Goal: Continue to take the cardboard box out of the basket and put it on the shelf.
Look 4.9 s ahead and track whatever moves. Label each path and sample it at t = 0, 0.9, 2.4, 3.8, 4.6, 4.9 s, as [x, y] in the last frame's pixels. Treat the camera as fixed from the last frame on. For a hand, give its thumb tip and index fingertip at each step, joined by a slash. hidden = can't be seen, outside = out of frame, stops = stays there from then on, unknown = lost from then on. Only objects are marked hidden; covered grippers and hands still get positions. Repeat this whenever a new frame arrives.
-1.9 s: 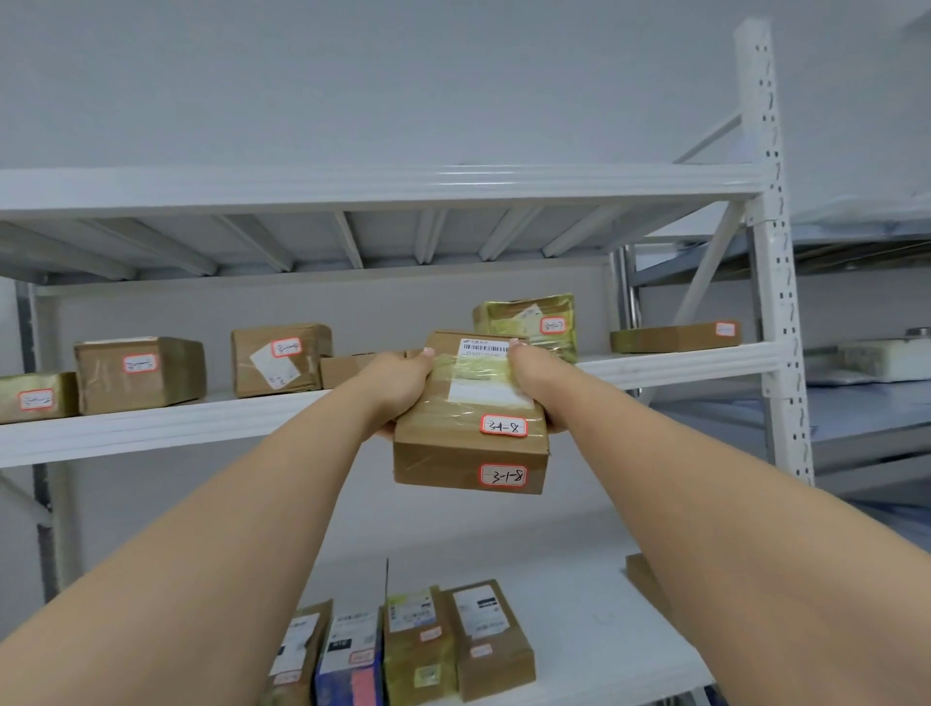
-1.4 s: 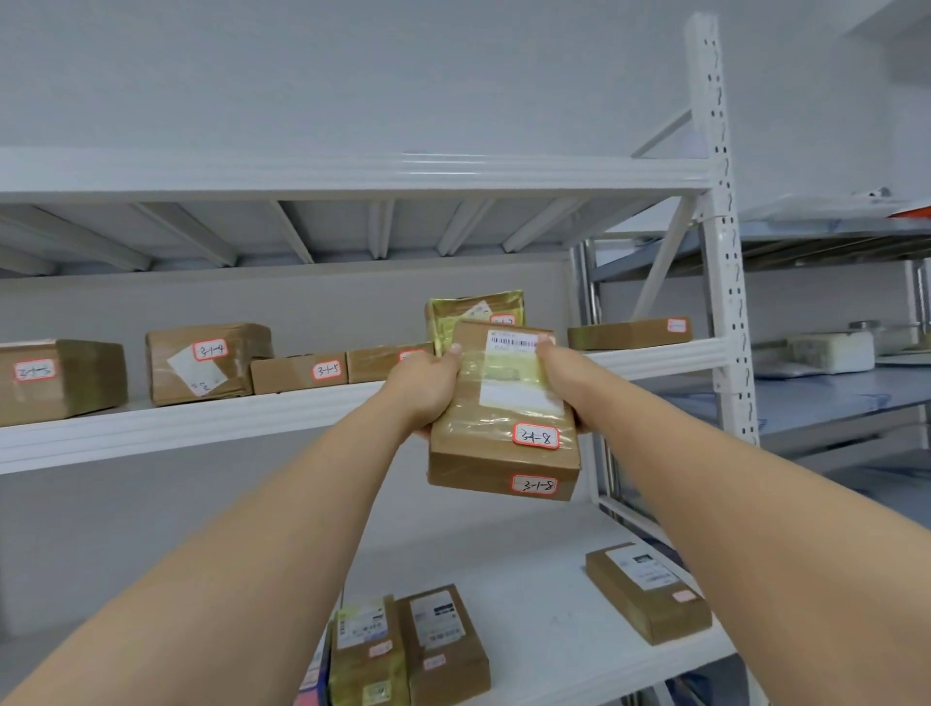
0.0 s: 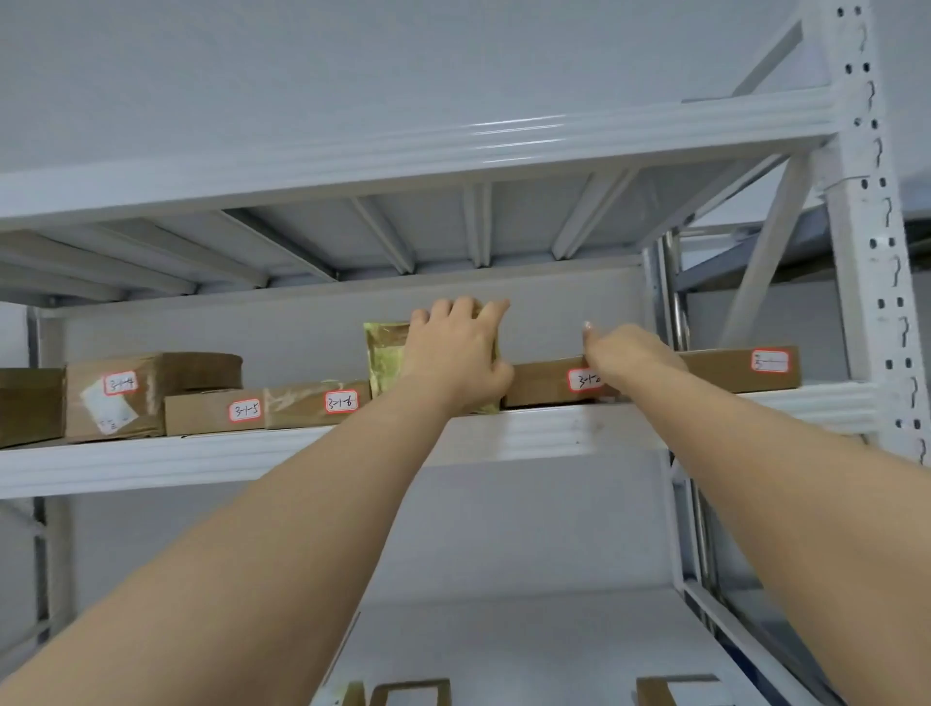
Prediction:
left hand: [499, 354]/[500, 294] [18, 452]/[38, 403] unknown
right hand: [592, 320]/[611, 355] [140, 379]/[170, 356] unknown

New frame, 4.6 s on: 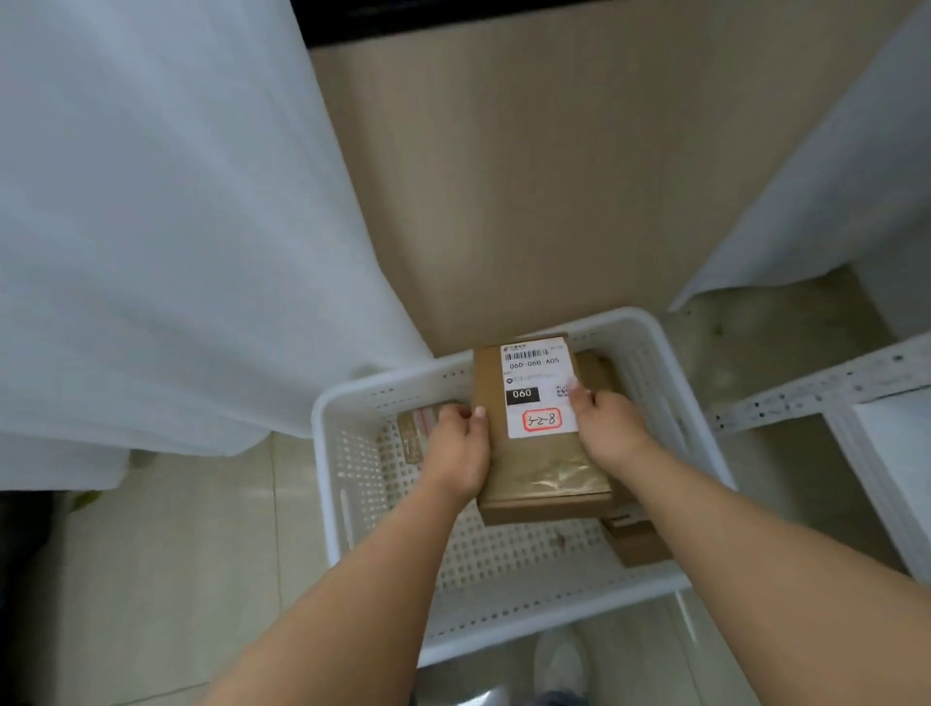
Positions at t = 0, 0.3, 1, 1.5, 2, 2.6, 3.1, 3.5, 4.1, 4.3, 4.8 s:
flat cardboard box labeled 3-2-8: [537, 428] [675, 290] hidden hidden hidden hidden hidden hidden hidden hidden hidden
left hand: [477, 402]/[476, 412] [566, 209]/[553, 266] unknown
right hand: [568, 371]/[571, 405] [747, 201]/[716, 276] unknown

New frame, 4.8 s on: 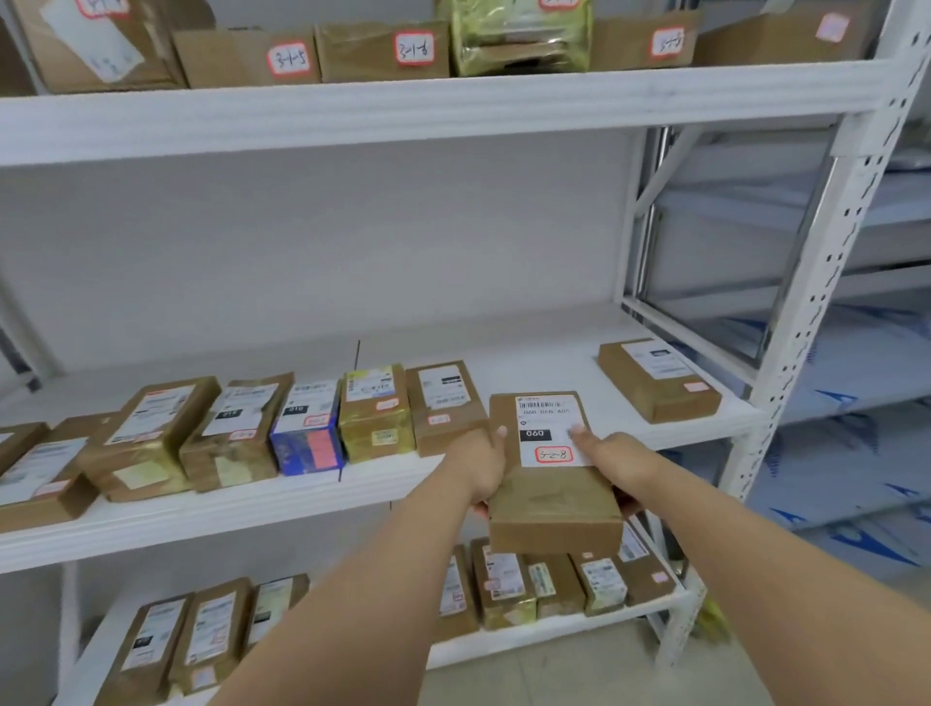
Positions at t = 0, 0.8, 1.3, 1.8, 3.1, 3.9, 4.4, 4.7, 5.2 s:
flat cardboard box labeled 3-2-8: [550, 470] [521, 382] [515, 386] [537, 371] hidden hidden hidden hidden hidden
left hand: [501, 421]/[498, 454] [491, 384]/[470, 365] [488, 381]/[476, 370] [400, 410]/[392, 403] outside outside outside outside outside
right hand: [572, 421]/[576, 463] [529, 363]/[548, 372] [536, 372]/[545, 368] [431, 390]/[435, 386] outside outside outside outside outside

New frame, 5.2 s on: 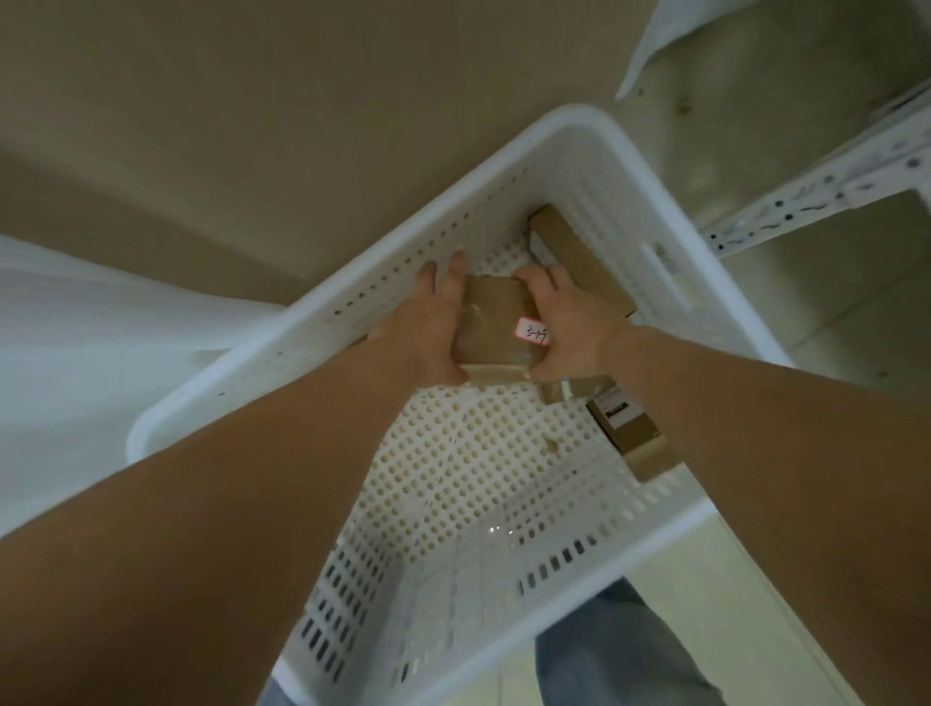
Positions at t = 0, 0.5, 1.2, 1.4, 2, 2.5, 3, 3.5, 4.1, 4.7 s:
cube-like cardboard box labeled 3-1-9: [499, 329] [568, 246] hidden hidden hidden hidden hidden hidden hidden hidden
left hand: [469, 380]/[460, 247] [534, 328]/[497, 102] unknown
right hand: [528, 379]/[510, 271] [621, 355]/[627, 168] unknown

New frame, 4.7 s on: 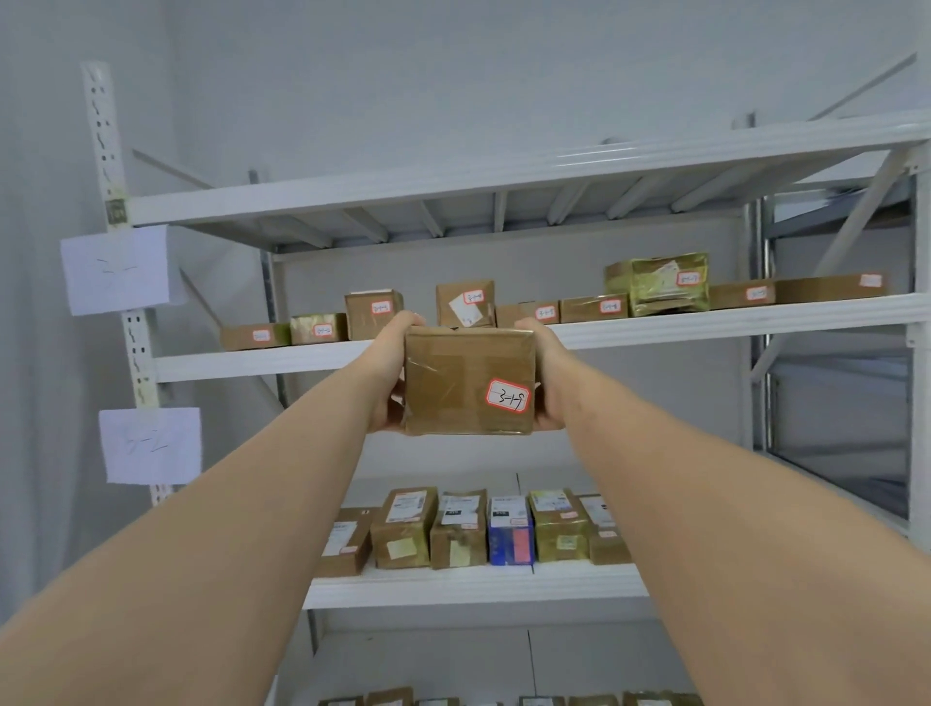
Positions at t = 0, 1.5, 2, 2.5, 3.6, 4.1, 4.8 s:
cube-like cardboard box labeled 3-1-9: [470, 381] [774, 365] [784, 342] [804, 329] [850, 223] [800, 246] [825, 262]
wide flat cardboard box with small red sticker: [831, 288] [831, 288] [831, 288] [831, 288] [831, 288] [846, 288] [905, 282]
left hand: [428, 326]/[440, 360] [731, 319]/[741, 349] [748, 309]/[754, 343] [789, 297]/[778, 332] [799, 194]/[788, 219] [758, 207]/[743, 235] [781, 223]/[753, 247]
right hand: [501, 337]/[487, 367] [813, 319]/[780, 357] [812, 310]/[795, 341] [827, 303]/[809, 335] [850, 200]/[813, 232] [809, 270]/[806, 272] [830, 270]/[834, 273]

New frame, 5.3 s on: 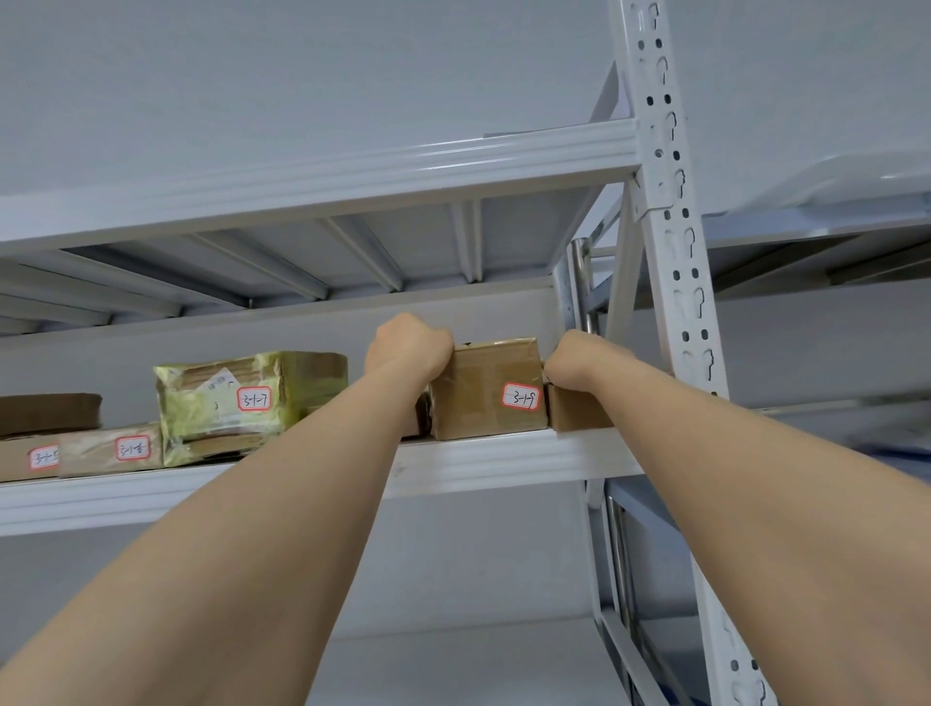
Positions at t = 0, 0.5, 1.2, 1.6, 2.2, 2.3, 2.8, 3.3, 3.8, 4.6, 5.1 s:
left hand: [429, 339]/[424, 358] [422, 311]/[413, 351] [181, 383]/[166, 421] outside unknown
right hand: [553, 365]/[558, 375] [551, 317]/[561, 336] [286, 362]/[327, 381] outside unknown

